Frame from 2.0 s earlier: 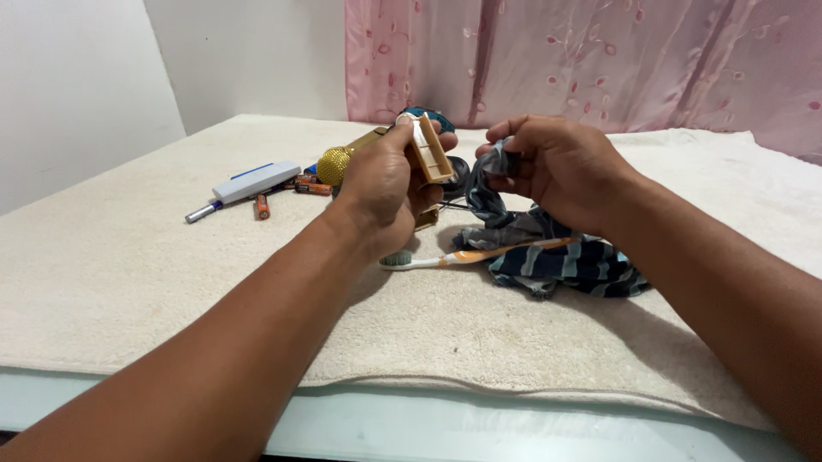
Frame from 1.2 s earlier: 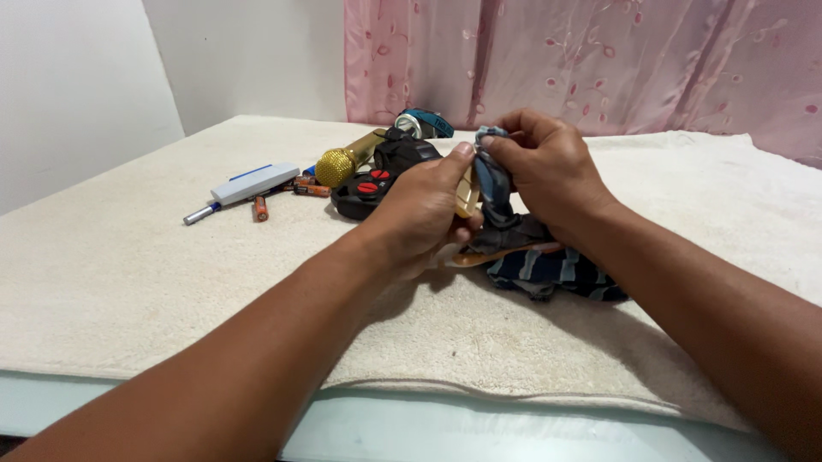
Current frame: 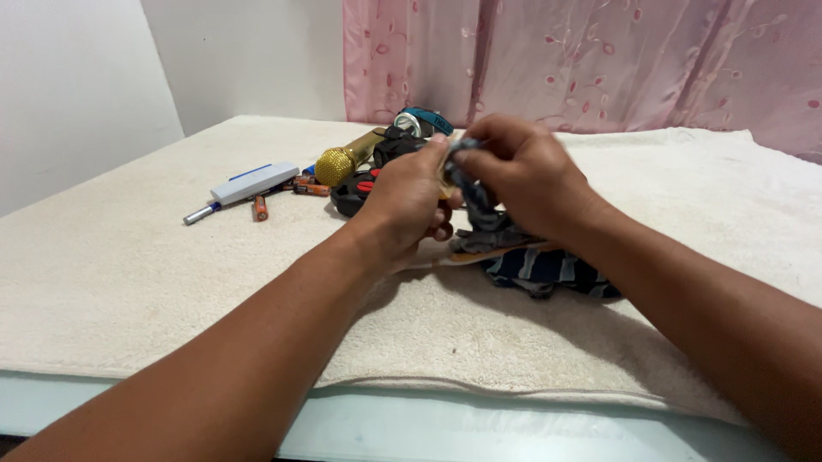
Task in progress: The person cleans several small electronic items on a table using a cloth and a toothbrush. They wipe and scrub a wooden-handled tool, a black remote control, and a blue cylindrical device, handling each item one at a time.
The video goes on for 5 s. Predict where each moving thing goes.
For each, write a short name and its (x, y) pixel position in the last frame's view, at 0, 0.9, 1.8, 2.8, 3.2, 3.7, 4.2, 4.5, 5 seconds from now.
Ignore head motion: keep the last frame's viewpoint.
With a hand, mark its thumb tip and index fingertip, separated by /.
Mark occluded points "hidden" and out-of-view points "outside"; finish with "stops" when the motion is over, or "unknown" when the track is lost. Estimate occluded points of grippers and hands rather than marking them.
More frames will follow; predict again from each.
gold plastic battery cover: (446, 169) (451, 158) (458, 141) (458, 194) (438, 209) (426, 207) (414, 229) stops
gold receiver with jack plug: hidden hidden hidden hidden hidden (374, 216) (330, 231) stops
left hand: (440, 136)/(458, 170) (467, 166)/(476, 178) (457, 153)/(459, 140) (453, 210)/(456, 198) (404, 217)/(412, 201) (372, 235)/(374, 210) (280, 181)/(275, 174) (250, 187)/(228, 182) (253, 191)/(242, 189)
right hand: (464, 158)/(460, 155) (469, 151)/(462, 148) (496, 143)/(486, 150) (451, 181)/(486, 201) (423, 231)/(419, 197) (411, 229)/(410, 213) (318, 205)/(308, 176) (282, 202)/(272, 167) (272, 209)/(258, 175)

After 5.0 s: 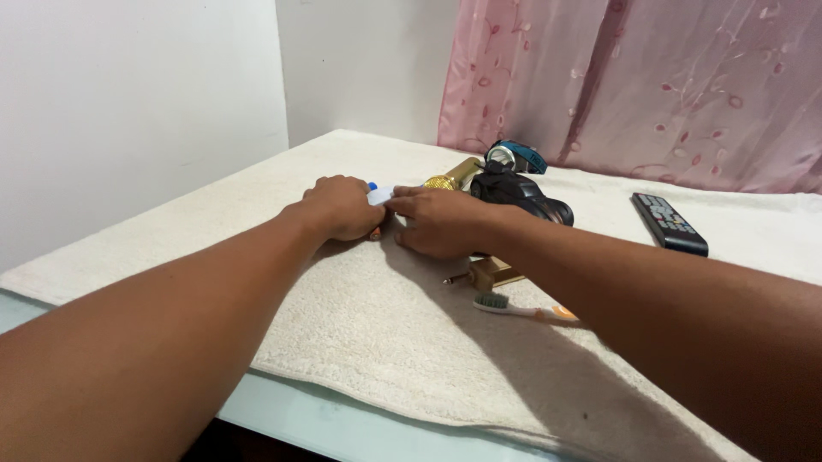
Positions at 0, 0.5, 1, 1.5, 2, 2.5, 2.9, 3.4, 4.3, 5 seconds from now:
orange and white toothbrush: (552, 314) (552, 314) (552, 314) (552, 314) (552, 314) (558, 313) (594, 288) (653, 267) (678, 214) (684, 219)
large blue cylindrical battery: (371, 186) (357, 186) (369, 182) (434, 178) (523, 186) (542, 195) (550, 201) (552, 205) (592, 197) (599, 198)
white rectangular power bank: (380, 196) (380, 196) (365, 208) (407, 227) stops
left hand: (379, 215)/(365, 210) (379, 209)/(354, 212) (355, 190)/(366, 191) (429, 170)/(431, 168) (534, 183)/(531, 191) (553, 183)/(563, 205) (554, 182)/(561, 206) (553, 196)/(570, 186) (600, 219)/(611, 190) (616, 227)/(624, 195)
right hand: (402, 236)/(387, 202) (401, 233)/(396, 213) (393, 240)/(390, 226) (445, 191)/(443, 186) (541, 202)/(541, 224) (561, 306)/(564, 298) (592, 305)/(573, 284) (662, 272)/(659, 272) (687, 215)/(659, 216) (675, 217)/(661, 226)

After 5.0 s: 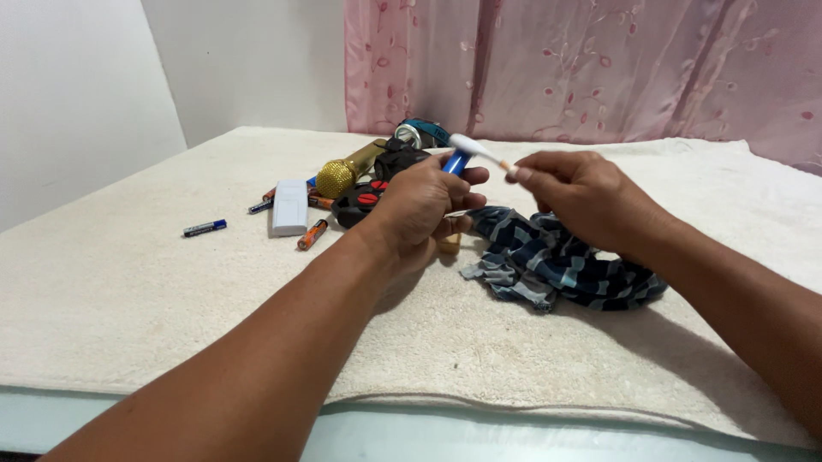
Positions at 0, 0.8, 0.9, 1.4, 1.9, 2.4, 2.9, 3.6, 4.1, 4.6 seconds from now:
orange and white toothbrush: (519, 173) (524, 180) (520, 184) (518, 184) (528, 176) (532, 179) (541, 173) (524, 186) (530, 177) (523, 184)
large blue cylindrical battery: (456, 163) (464, 161) (464, 162) (458, 181) (467, 186) (465, 184) (472, 184) (469, 192) stops
left hand: (467, 189)/(474, 157) (480, 178)/(484, 178) (487, 170)/(487, 173) (484, 184)/(493, 180) (499, 189)/(511, 186) (503, 188)/(512, 178) (501, 194)/(510, 191) stops
right hand: (517, 172)/(515, 183) (523, 171)/(529, 211) (522, 176)/(525, 215) (516, 179)/(525, 220) (526, 172)/(534, 208) (529, 175)/(535, 208) (536, 170)/(544, 205) (525, 181)/(531, 213) (529, 174)/(538, 208) (525, 178)/(534, 214)

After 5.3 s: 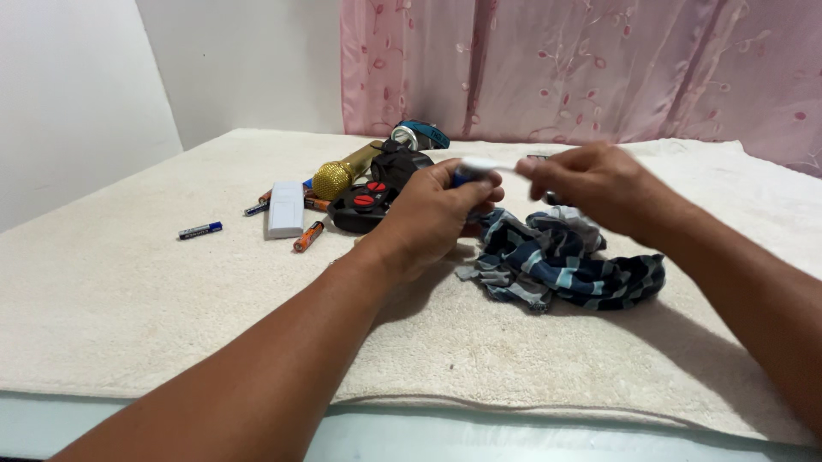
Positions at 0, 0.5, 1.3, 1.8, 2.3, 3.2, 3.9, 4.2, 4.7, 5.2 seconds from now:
orange and white toothbrush: (532, 171) (511, 170) (520, 136) (513, 172) (510, 176) (520, 172) (521, 179) (544, 158) (518, 166) (529, 170)
large blue cylindrical battery: (464, 178) (477, 174) (470, 176) (464, 183) (458, 181) (462, 176) (462, 183) (451, 166) (461, 173) (451, 170)
left hand: (493, 179)/(503, 187) (466, 139)/(500, 158) (488, 191)/(485, 186) (486, 186)/(478, 196) (489, 186)/(489, 205) (484, 186)/(494, 197) (496, 183)/(496, 185) (478, 166)/(482, 169) (487, 180)/(487, 179) (475, 179)/(471, 179)
right hand: (532, 165)/(542, 203) (478, 188)/(477, 218) (534, 138)/(508, 173) (509, 167)/(532, 212) (515, 173)/(529, 215) (518, 169)/(532, 214) (519, 175)/(534, 216) (544, 155)/(547, 182) (515, 162)/(529, 201) (523, 164)/(542, 207)

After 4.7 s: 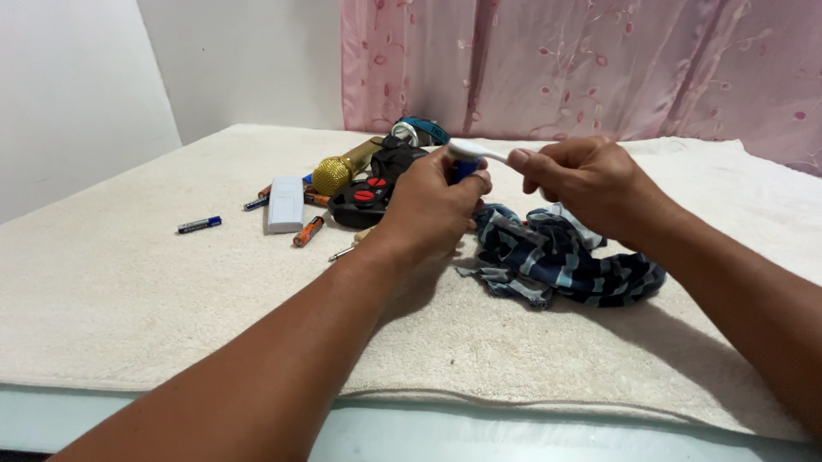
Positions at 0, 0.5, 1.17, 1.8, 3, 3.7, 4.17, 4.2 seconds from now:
orange and white toothbrush: (521, 162) (532, 165) (535, 160) (520, 169) (522, 172) (522, 164) (508, 181) (506, 185)
large blue cylindrical battery: (464, 168) (454, 165) (454, 184) (451, 172) (468, 195) (456, 163) (462, 156) (461, 157)
left hand: (490, 175)/(490, 174) (477, 174)/(474, 174) (453, 144)/(471, 158) (425, 116)/(465, 165) (487, 176)/(489, 190) (460, 180)/(471, 181) (472, 187)/(471, 163) (471, 188)/(469, 164)
right hand: (518, 157)/(532, 197) (526, 159)/(545, 203) (535, 158)/(538, 189) (519, 165)/(529, 201) (524, 169)/(541, 203) (523, 160)/(531, 184) (510, 179)/(529, 208) (503, 186)/(528, 216)

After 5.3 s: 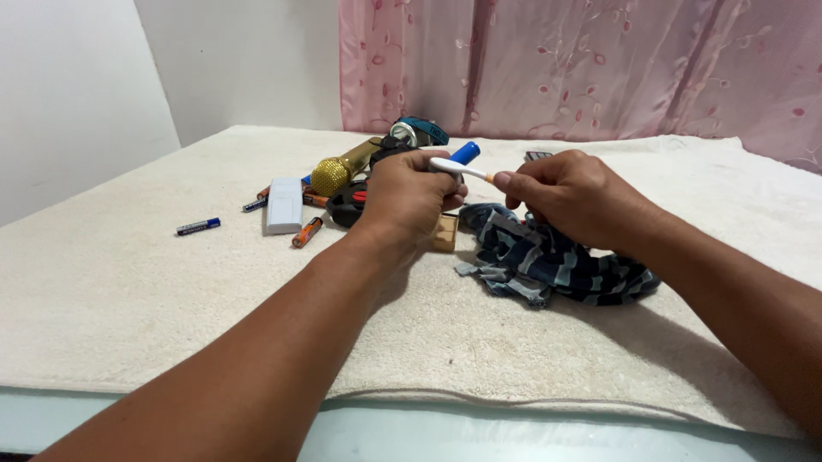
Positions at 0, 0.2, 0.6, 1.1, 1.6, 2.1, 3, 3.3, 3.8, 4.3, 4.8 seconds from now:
blue striped cloth: (559, 261) (559, 261) (559, 261) (559, 261) (559, 261) (559, 261) (559, 261) (559, 261) (553, 275) (533, 249) (541, 254)
orange and white toothbrush: (501, 181) (523, 157) (516, 161) (518, 165) (507, 161) (496, 182) (513, 179) (513, 241) (497, 262) stops
large blue cylindrical battery: (460, 158) (449, 160) (448, 162) (475, 175) (467, 162) (437, 168) (420, 143) (429, 141) (453, 175) (470, 195) (488, 198)
left hand: (457, 177)/(464, 161) (456, 173)/(458, 155) (456, 175)/(447, 158) (478, 156)/(484, 178) (479, 163)/(489, 186) (423, 155)/(445, 171) (412, 131)/(434, 147) (430, 136)/(443, 142) (450, 174)/(481, 190) (481, 162)/(496, 190) (485, 174)/(494, 209)
right hand: (497, 180)/(521, 216) (524, 157)/(538, 187) (518, 157)/(530, 188) (504, 180)/(490, 193) (488, 188)/(481, 196) (499, 175)/(489, 205) (512, 177)/(506, 189) (495, 206)/(481, 210) (498, 235)/(505, 228) (494, 172)/(497, 169) (493, 173)/(487, 173)

